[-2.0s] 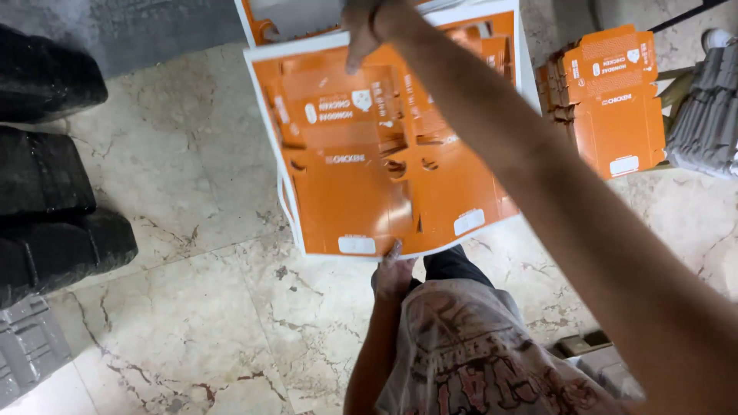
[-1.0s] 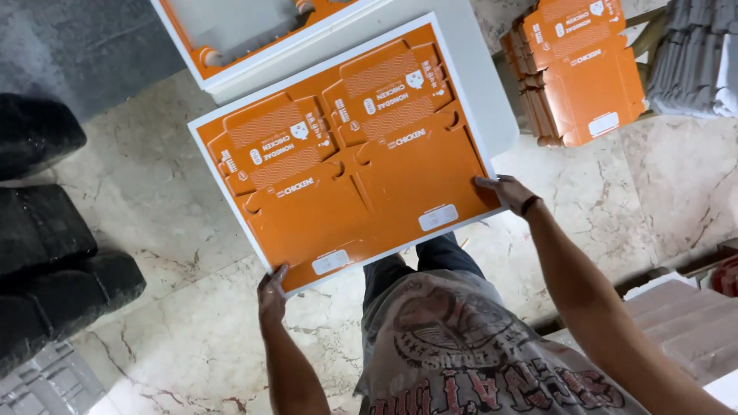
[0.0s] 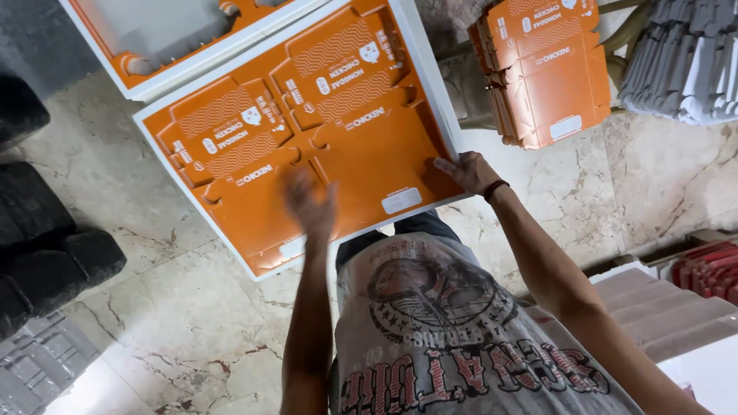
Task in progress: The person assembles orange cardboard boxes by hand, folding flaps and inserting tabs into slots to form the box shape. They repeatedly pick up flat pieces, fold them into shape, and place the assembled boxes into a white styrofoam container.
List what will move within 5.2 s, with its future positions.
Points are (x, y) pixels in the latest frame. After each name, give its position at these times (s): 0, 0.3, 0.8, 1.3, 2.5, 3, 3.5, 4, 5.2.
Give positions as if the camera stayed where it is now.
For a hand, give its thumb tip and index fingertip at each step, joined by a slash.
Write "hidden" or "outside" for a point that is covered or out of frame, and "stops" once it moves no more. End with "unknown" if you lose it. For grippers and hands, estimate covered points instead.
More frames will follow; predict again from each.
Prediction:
stack of orange die-cut sheets with white borders: (302, 141) (303, 134) (304, 136) (323, 128) (329, 120) (311, 145) (302, 167) (321, 158) (366, 102)
flat orange box cutout: hidden hidden hidden hidden (356, 120) (380, 124) (386, 130) (492, 126) (539, 64)
left hand: (331, 185)/(298, 171) (428, 152)/(391, 112) (422, 153)/(402, 116) (437, 154)/(445, 155) (364, 198)/(383, 199) (340, 218)/(357, 215) (355, 248)/(357, 241) (392, 231)/(408, 229) (452, 147)/(476, 142)
right hand: (444, 164)/(449, 168) (446, 166)/(452, 169) (446, 174)/(455, 171) (463, 187)/(457, 179) (418, 171)/(418, 177) (438, 164)/(440, 167) (430, 192)/(429, 202) (521, 195)/(524, 198) (577, 115)/(588, 115)

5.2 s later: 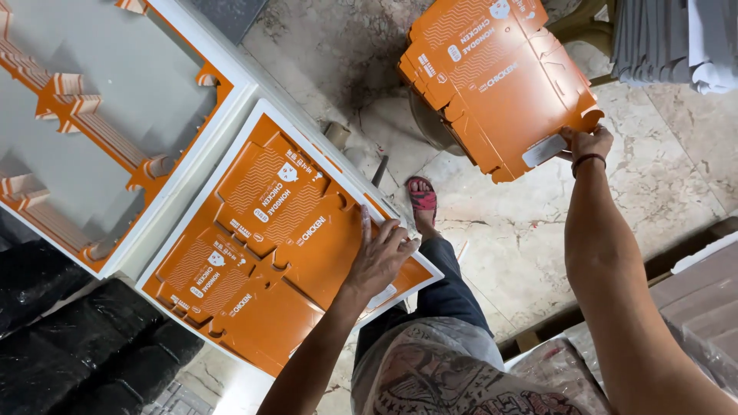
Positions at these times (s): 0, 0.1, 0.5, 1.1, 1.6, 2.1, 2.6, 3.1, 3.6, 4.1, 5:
left hand: (393, 251)/(414, 243) (394, 250)/(415, 242) (399, 250)/(409, 251) (371, 272)/(356, 240) (395, 258)/(378, 224) (398, 259)/(371, 226) (339, 303)/(351, 272) (336, 297)/(361, 277) (346, 307)/(350, 264) (336, 300)/(349, 262) (372, 340)/(368, 296)
right hand: (563, 130)/(580, 124) (563, 128)/(582, 119) (512, 174)/(506, 170) (421, 244)/(416, 241) (401, 242)/(426, 238) (379, 278)/(412, 268) (363, 298)/(372, 301) (346, 320)/(355, 334) (337, 317)/(351, 327) (333, 322)/(335, 324) (404, 286)/(410, 274)

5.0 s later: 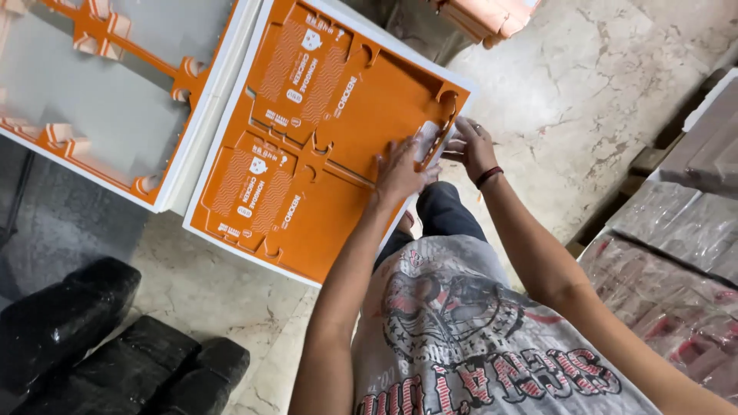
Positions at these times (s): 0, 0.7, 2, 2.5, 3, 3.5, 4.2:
flat orange box cutout: (352, 95) (357, 93) outside outside stops
left hand: (441, 165)/(422, 133) (408, 182)/(398, 170) (453, 186)/(432, 181) unknown
right hand: (454, 117)/(454, 121) (428, 104)/(429, 118) outside (560, 23)/(556, 24) (510, 96)/(512, 91) (416, 185)/(423, 186) (384, 193)/(382, 198)

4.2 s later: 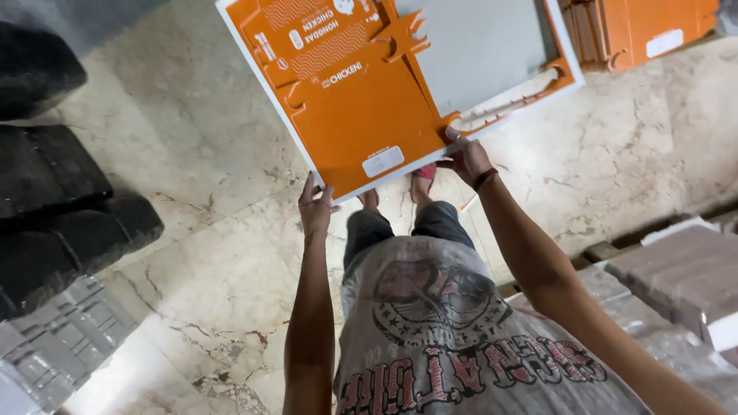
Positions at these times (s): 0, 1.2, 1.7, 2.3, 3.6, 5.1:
stack of orange die-cut sheets with white borders: (404, 52) (408, 76) (407, 64) (401, 73) (400, 75) (387, 82)
left hand: (329, 189)/(308, 175) (427, 133)/(387, 100) (403, 129)/(416, 94) (437, 157)/(437, 134) (404, 146)/(397, 101) (339, 176)/(382, 154)
right hand: (446, 128)/(437, 134) (440, 148)/(441, 155) (450, 136)/(450, 142) (432, 149)/(441, 160) (429, 139)/(427, 149) (344, 199)/(342, 209)

